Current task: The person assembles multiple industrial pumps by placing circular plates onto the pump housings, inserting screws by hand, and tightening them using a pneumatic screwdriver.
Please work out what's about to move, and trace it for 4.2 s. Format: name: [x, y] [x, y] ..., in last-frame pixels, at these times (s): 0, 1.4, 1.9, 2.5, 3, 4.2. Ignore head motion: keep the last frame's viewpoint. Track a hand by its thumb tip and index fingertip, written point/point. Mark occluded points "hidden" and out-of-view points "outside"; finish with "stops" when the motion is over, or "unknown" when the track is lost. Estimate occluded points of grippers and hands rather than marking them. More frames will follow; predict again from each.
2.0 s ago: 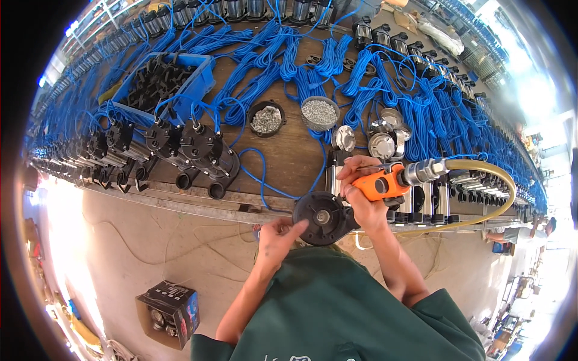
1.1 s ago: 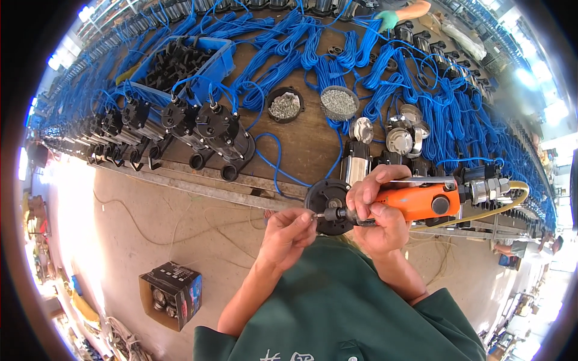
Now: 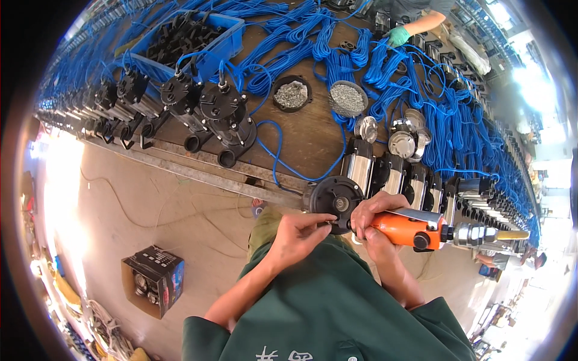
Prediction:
orange pneumatic screwdriver: [405, 230] [411, 218] [403, 205] [375, 194] [414, 210] [428, 226]
left hand: [328, 227]/[331, 221] [298, 202]/[311, 203] [314, 197]/[320, 193] [302, 206]/[296, 191] [288, 187]/[302, 191] [353, 206]/[357, 208]
right hand: [365, 227]/[374, 208] [367, 215]/[384, 187] [360, 197]/[372, 176] [331, 194]/[338, 175] [367, 203]/[383, 174] [399, 215]/[410, 199]

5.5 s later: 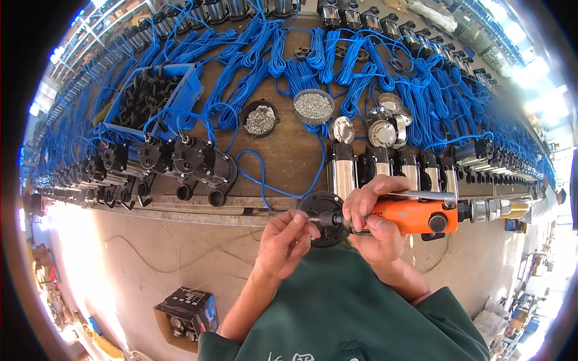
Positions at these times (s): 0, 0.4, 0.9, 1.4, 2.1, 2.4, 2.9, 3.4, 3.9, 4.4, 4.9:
orange pneumatic screwdriver: [414, 217] [411, 216] [401, 193] [365, 185] [406, 204] [411, 207] [415, 209] [432, 236] [404, 254] [401, 259] [399, 247]
steel and black pump: [323, 217] [323, 217] [323, 217] [323, 217] [323, 217] [323, 217] [323, 217] [323, 217] [327, 218] [334, 221] [343, 220]
left hand: [295, 215]/[305, 218] [303, 207]/[311, 210] [307, 183]/[310, 200] [308, 190]/[314, 192] [285, 194]/[286, 177] [304, 197]/[308, 178] [314, 198]/[319, 183] [336, 232]/[339, 223] [332, 250]/[328, 233] [331, 249]/[323, 236] [335, 133]/[356, 121]
right hand: [372, 219]/[385, 185] [371, 215]/[385, 185] [360, 189]/[373, 163] [326, 193]/[329, 173] [364, 201]/[375, 175] [367, 208]/[378, 181] [378, 212]/[386, 184] [396, 233]/[409, 212] [369, 251]/[374, 239] [369, 253]/[371, 242] [377, 246]/[379, 233]

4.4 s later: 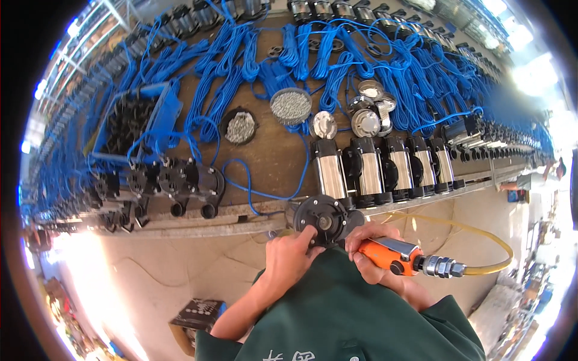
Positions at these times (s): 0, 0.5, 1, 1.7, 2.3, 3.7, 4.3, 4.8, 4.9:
orange pneumatic screwdriver: [389, 255] [389, 241] [435, 229] [429, 208] [432, 213] [438, 216] [443, 208] [450, 207] [455, 202]
round steel strainer plate: [324, 125] [329, 127] [348, 124] [337, 224] stops
small screws: hidden hidden hidden hidden hidden [234, 124] [240, 126] [247, 128] [248, 128]
left hand: [322, 249]/[312, 237] [316, 129]/[335, 114] [341, 144]/[350, 106] [325, 243]/[354, 197] [295, 165]/[294, 143] [227, 121]/[233, 119] [238, 130]/[237, 128] [238, 117]/[240, 122] [249, 120]/[252, 125]
right hand: [356, 252]/[356, 241] [365, 243]/[365, 230] [409, 227]/[415, 212] [409, 209]/[411, 193] [413, 211]/[415, 197] [423, 214]/[425, 202] [426, 207]/[428, 192] [432, 205]/[435, 190] [436, 199]/[439, 182]

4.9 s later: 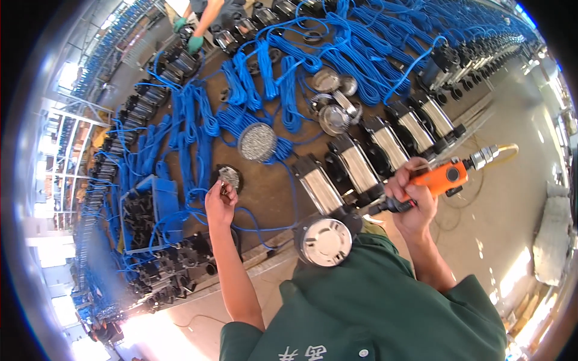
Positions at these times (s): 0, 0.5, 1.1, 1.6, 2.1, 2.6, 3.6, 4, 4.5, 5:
orange pneumatic screwdriver: [438, 180] [422, 187] [437, 195] [445, 194] [447, 197] [411, 206] [387, 210] [388, 207] [388, 212] [383, 215]
small screws: [225, 189] [311, 223] [331, 221] [328, 218] [331, 220] hidden hidden hidden hidden hidden
left hand: [221, 181]/[226, 185] [303, 219]/[304, 218] [325, 221]/[325, 223] [320, 215]/[322, 217] [322, 214]/[328, 218] [332, 240]/[337, 225] [338, 265]/[305, 224] [330, 265]/[308, 222] [327, 265]/[309, 221] [322, 259]/[300, 222]
right hand: [411, 189]/[410, 165] [388, 200]/[384, 166] [406, 206]/[404, 175] [415, 204]/[414, 173] [414, 213]/[416, 183] [376, 216]/[382, 194] [352, 222]/[350, 200] [351, 220]/[350, 196] [351, 222]/[350, 202] [346, 226]/[344, 203]

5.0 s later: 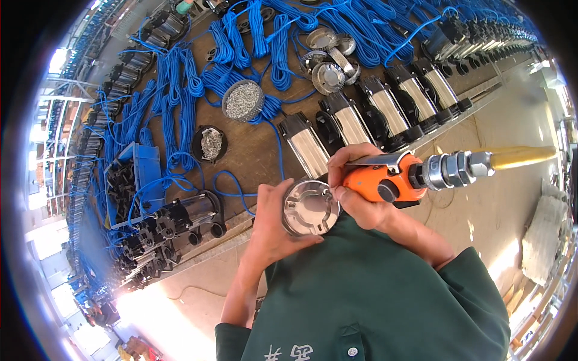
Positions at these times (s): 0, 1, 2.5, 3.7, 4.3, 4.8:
orange pneumatic screwdriver: [383, 180] [389, 195] [369, 187] [397, 198] [400, 214] [381, 245]
steel and black pump: [309, 208] [300, 214] stops
left hand: [309, 229]/[285, 185] [262, 200]/[285, 205] [275, 186]/[294, 202] [273, 199]/[287, 196] [314, 236]/[322, 221] [319, 243]/[312, 209]
right hand: [338, 191]/[336, 162] [328, 210]/[335, 173] [323, 199]/[323, 177] [338, 208]/[342, 170] [355, 226]/[355, 212] [340, 248]/[331, 241]

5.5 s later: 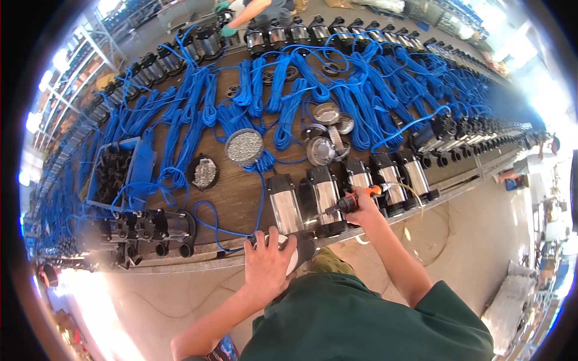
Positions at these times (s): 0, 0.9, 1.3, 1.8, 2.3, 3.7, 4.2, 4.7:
orange pneumatic screwdriver: [365, 193] [355, 204] stops
steel and black pump: [294, 250] [176, 228] [202, 220] [193, 222] stops
steel and black pump: [286, 208] [286, 208] [286, 208] [276, 205] [309, 251] [313, 243] stops
round black cover plate: hidden hidden hidden hidden hidden [273, 200] [307, 247] [309, 247]
left hand: [289, 273]/[290, 240] [222, 256]/[232, 258] [230, 240]/[230, 246] [250, 248]/[257, 250] [268, 213]/[276, 215] [264, 206]/[277, 197] [318, 267]/[297, 231] [312, 270]/[306, 228]
right hand: [353, 186]/[350, 190] [192, 237]/[199, 203] [225, 243]/[226, 211] [274, 244]/[275, 235] [338, 236]/[338, 235] [359, 244]/[368, 220] [340, 235]/[340, 220] [338, 236]/[337, 223]

